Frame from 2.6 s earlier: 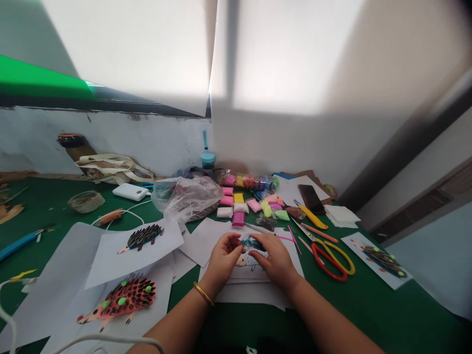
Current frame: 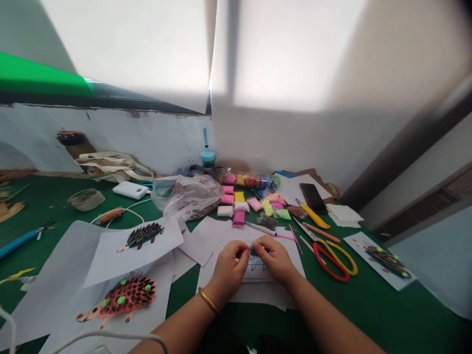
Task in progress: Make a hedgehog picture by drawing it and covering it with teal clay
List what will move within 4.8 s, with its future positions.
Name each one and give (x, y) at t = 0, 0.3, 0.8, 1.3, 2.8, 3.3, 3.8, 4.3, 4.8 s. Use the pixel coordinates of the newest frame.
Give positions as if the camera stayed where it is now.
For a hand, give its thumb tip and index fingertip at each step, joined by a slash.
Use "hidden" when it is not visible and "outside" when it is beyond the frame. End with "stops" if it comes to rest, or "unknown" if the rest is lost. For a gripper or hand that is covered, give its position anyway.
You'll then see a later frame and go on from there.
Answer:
teal clay in clear plastic wrapper: (252, 250) (253, 246) (253, 241) (250, 244) (253, 244) (253, 241) (248, 245) (250, 247) (252, 240)
left hand: (247, 251)/(250, 253) (244, 245)/(245, 249) (242, 243)/(240, 243) (246, 248)/(246, 249) (240, 242)/(239, 246) (242, 241)/(243, 239) (239, 239)/(240, 239) (245, 243)/(245, 242) (245, 244)/(244, 233)
right hand: (256, 244)/(253, 251) (258, 248)/(251, 238) (255, 247)/(251, 236) (253, 249)/(249, 237) (252, 252)/(253, 236) (256, 248)/(252, 234) (258, 246)/(252, 242) (249, 251)/(248, 250) (257, 244)/(252, 240)

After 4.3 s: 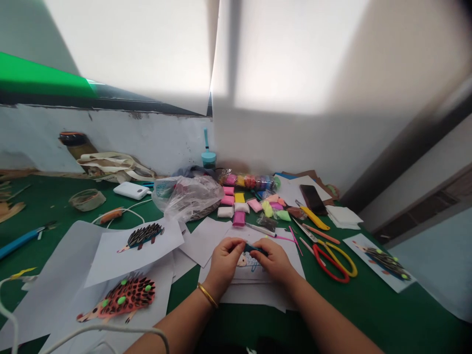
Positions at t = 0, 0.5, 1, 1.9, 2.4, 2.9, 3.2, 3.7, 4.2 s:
left hand: (245, 244)/(245, 243) (246, 245)/(244, 234) (248, 247)/(247, 236) (237, 239)/(236, 235) (249, 249)/(243, 252) (245, 245)/(239, 242) (242, 244)/(239, 252) (244, 242)/(239, 250) (239, 239)/(236, 247)
right hand: (250, 252)/(249, 252) (258, 245)/(253, 242) (252, 252)/(249, 246) (257, 248)/(252, 243) (263, 240)/(262, 255) (260, 243)/(258, 250) (260, 243)/(258, 251) (254, 258)/(253, 233) (254, 252)/(252, 237)

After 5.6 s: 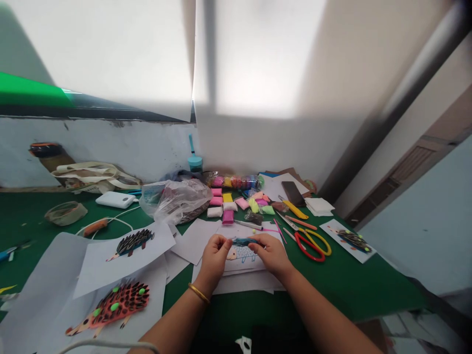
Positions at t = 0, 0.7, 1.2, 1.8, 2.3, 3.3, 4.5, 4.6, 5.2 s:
left hand: (231, 239)/(227, 247) (235, 246)/(237, 237) (243, 251)/(244, 245) (236, 245)/(236, 238) (240, 247)/(238, 244) (238, 247)/(239, 243) (236, 246)/(238, 242) stops
right hand: (249, 244)/(246, 241) (253, 244)/(249, 235) (251, 244)/(253, 240) (252, 241)/(251, 235) (247, 244)/(244, 239) (240, 242)/(236, 241) (244, 239)/(242, 234) (247, 236)/(245, 230) (243, 242)/(242, 235)

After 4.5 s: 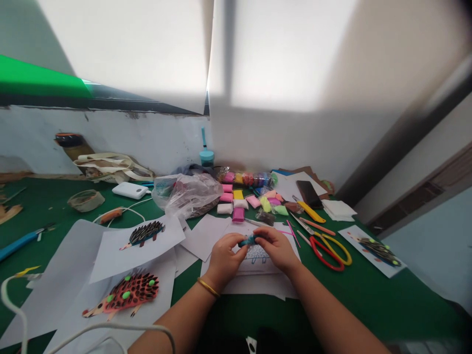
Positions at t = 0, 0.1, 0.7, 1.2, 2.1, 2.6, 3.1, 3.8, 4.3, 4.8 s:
teal clay in clear plastic wrapper: (248, 241) (248, 239) (251, 241) (249, 243) (242, 240) (244, 243) (239, 234) (243, 239) stops
left hand: (247, 245)/(249, 242) (245, 244)/(247, 239) (243, 245)/(245, 242) (249, 246)/(249, 242) (244, 241)/(243, 239) (250, 248)/(250, 243) (239, 234)/(238, 236) (246, 243)/(244, 233) (245, 240)/(243, 240) (250, 243)/(249, 236)
right hand: (256, 239)/(253, 234) (259, 236)/(256, 230) (254, 242)/(253, 235) (252, 243)/(250, 239) (255, 241)/(253, 237) (254, 241)/(252, 239) (266, 228)/(267, 227) (255, 238)/(257, 235) (258, 235)/(261, 235) (255, 240)/(250, 238)

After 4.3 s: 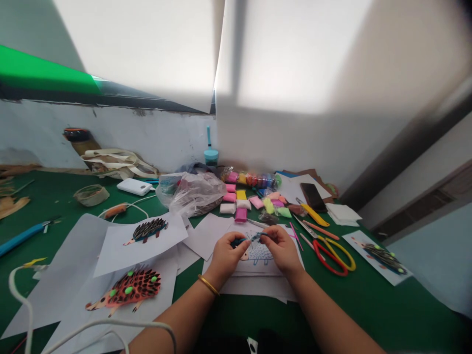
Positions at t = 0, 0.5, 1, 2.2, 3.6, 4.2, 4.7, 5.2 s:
left hand: (249, 241)/(246, 240) (253, 244)/(252, 236) (247, 248)/(247, 243) (257, 246)/(251, 241) (254, 246)/(257, 245) (251, 241)/(252, 237) (253, 243)/(251, 239) (248, 242)/(252, 234)
right hand: (261, 236)/(264, 236) (258, 240)/(253, 239) (250, 244)/(252, 244) (257, 243)/(259, 239) (259, 238)/(259, 242) (261, 239)/(262, 242) (260, 238)/(261, 247) (248, 249)/(244, 257)

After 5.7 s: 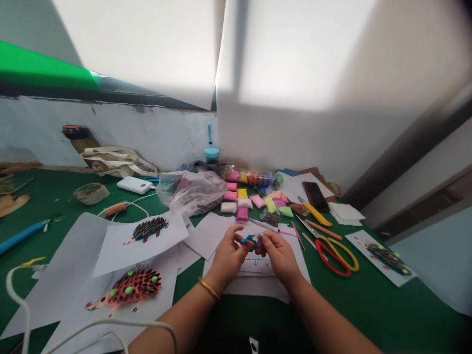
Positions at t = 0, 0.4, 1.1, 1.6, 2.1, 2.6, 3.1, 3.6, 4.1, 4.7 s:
teal clay in clear plastic wrapper: (250, 242) (252, 240) (251, 244) (251, 244) (253, 246) (252, 242) (254, 242) (257, 244) (258, 244) (257, 253)
left hand: (252, 241)/(245, 229) (255, 251)/(249, 232) (253, 250)/(251, 240) (253, 248)/(254, 241) (253, 247)/(257, 241) (254, 246)/(253, 238) (257, 249)/(251, 238) (252, 252)/(259, 238) (248, 235)/(246, 233) (256, 242)/(252, 249)
right hand: (261, 236)/(257, 240) (262, 236)/(259, 239) (262, 238)/(260, 242) (261, 237)/(259, 242) (262, 237)/(260, 244) (265, 232)/(262, 240) (270, 228)/(269, 235) (264, 231)/(264, 238) (266, 231)/(266, 236) (261, 241)/(259, 242)

